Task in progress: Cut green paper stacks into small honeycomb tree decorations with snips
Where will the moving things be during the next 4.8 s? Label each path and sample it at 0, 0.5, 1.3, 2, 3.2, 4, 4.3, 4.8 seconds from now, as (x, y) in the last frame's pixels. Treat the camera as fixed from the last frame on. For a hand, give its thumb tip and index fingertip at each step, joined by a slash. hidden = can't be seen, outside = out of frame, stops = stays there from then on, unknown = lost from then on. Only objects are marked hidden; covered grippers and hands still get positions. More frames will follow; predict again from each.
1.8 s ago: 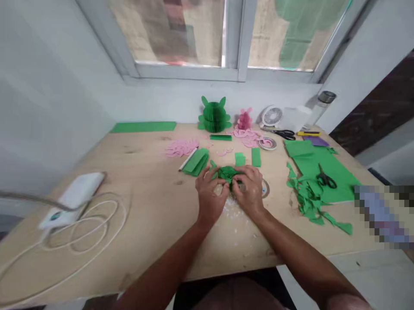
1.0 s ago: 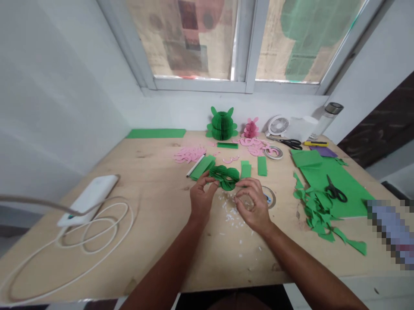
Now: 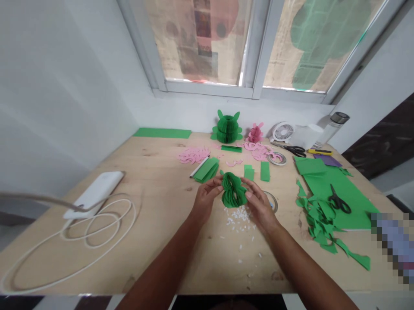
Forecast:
small green honeycomb paper tree: (233, 189) (230, 188) (233, 191) (234, 195) (234, 200) (233, 211) (243, 205) (233, 194)
left hand: (224, 186)/(223, 190) (224, 182)/(225, 183) (228, 186)/(230, 187) (231, 188)/(231, 189) (232, 194)/(227, 172) (230, 192)/(231, 178) (239, 224)/(249, 188) (225, 189)/(231, 181)
right hand: (247, 192)/(241, 179) (238, 198)/(244, 179) (238, 198)/(245, 178) (242, 195)/(244, 182) (246, 188)/(241, 185) (240, 193)/(243, 184) (248, 187)/(252, 182) (247, 187)/(242, 166)

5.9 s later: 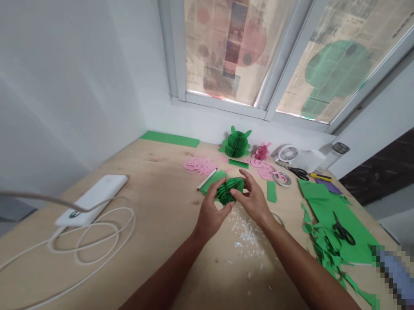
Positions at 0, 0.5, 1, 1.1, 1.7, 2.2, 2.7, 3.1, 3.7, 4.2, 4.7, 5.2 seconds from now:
small green honeycomb paper tree: (229, 190) (222, 190) (224, 199) (223, 199) (225, 195) (230, 198) (232, 195) (231, 195) (231, 200) (227, 202) (232, 198) (235, 200)
left hand: (233, 202)/(225, 180) (223, 191)/(219, 179) (220, 187)/(227, 184) (219, 185)/(228, 183) (228, 197)/(223, 181) (222, 196)/(229, 182) (233, 210)/(228, 179) (235, 209)/(231, 180) (226, 197)/(227, 192) (223, 195)/(223, 197) (221, 196)/(221, 199) (227, 194)/(233, 186)
right hand: (231, 192)/(239, 170) (234, 189)/(232, 177) (228, 192)/(223, 177) (228, 190)/(224, 180) (230, 183)/(232, 180) (235, 183)/(232, 173) (229, 190)/(232, 170) (230, 189)/(233, 170) (228, 197)/(228, 174) (225, 199)/(223, 179) (229, 195)/(230, 175) (236, 196)/(237, 175)

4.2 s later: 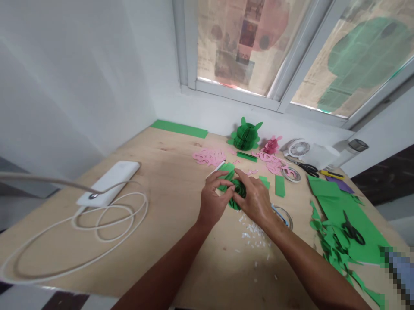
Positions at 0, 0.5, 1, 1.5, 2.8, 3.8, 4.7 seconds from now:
small green honeycomb paper tree: (237, 194) (242, 190) (246, 192) (245, 193) (237, 187) (241, 188) (239, 197)
left hand: (234, 187)/(234, 188) (231, 187)/(232, 190) (238, 185)/(243, 178) (242, 193)/(241, 175) (243, 196)/(234, 174) (238, 188)/(240, 175) (236, 187)/(246, 187)
right hand: (235, 190)/(233, 170) (239, 187)/(241, 167) (248, 188)/(248, 168) (246, 190)/(247, 169) (250, 184)/(249, 182) (256, 187)/(254, 175) (251, 194)/(253, 182)

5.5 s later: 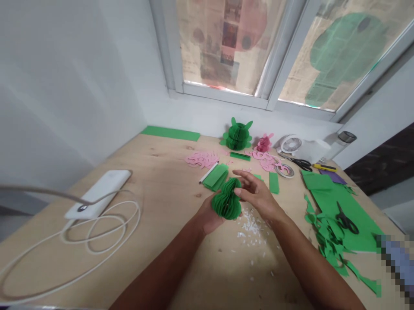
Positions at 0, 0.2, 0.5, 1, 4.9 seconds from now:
small green honeycomb paper tree: (228, 200) (234, 185) (231, 159) (212, 133) (213, 134)
left hand: (228, 188)/(237, 192) (224, 185)/(233, 189) (232, 191)/(234, 193) (235, 194)/(237, 200) (216, 134)/(214, 126)
right hand: (233, 191)/(232, 173) (237, 177)/(239, 161) (229, 155)/(231, 143) (211, 131)/(213, 122) unknown

